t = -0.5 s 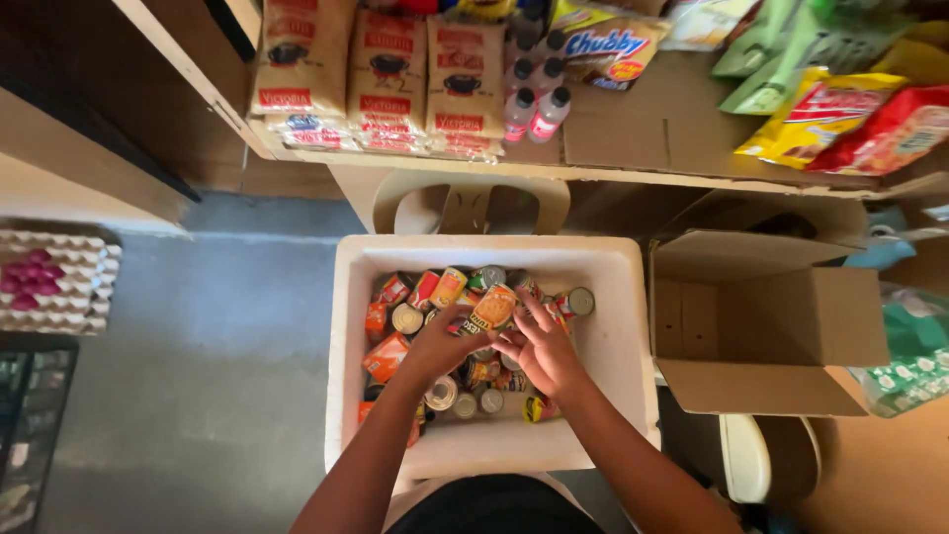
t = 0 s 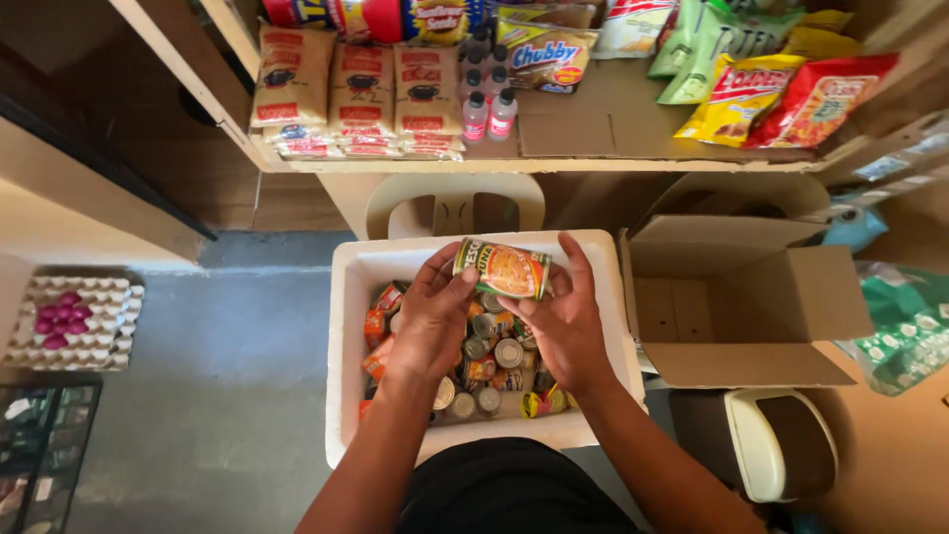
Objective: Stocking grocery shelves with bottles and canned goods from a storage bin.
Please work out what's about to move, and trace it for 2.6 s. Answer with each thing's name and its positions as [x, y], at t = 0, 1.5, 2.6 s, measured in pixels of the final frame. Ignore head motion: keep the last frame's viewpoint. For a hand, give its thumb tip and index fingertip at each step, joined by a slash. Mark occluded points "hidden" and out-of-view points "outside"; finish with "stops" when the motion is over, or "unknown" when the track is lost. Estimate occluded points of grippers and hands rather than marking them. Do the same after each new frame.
green and orange Fresca tuna can: [504, 268] [545, 305] [528, 288]
left hand: [471, 276]/[465, 248] [526, 319]/[524, 267] [505, 308]/[503, 248]
right hand: [526, 305]/[550, 246] [578, 302]/[553, 265] [565, 278]/[533, 256]

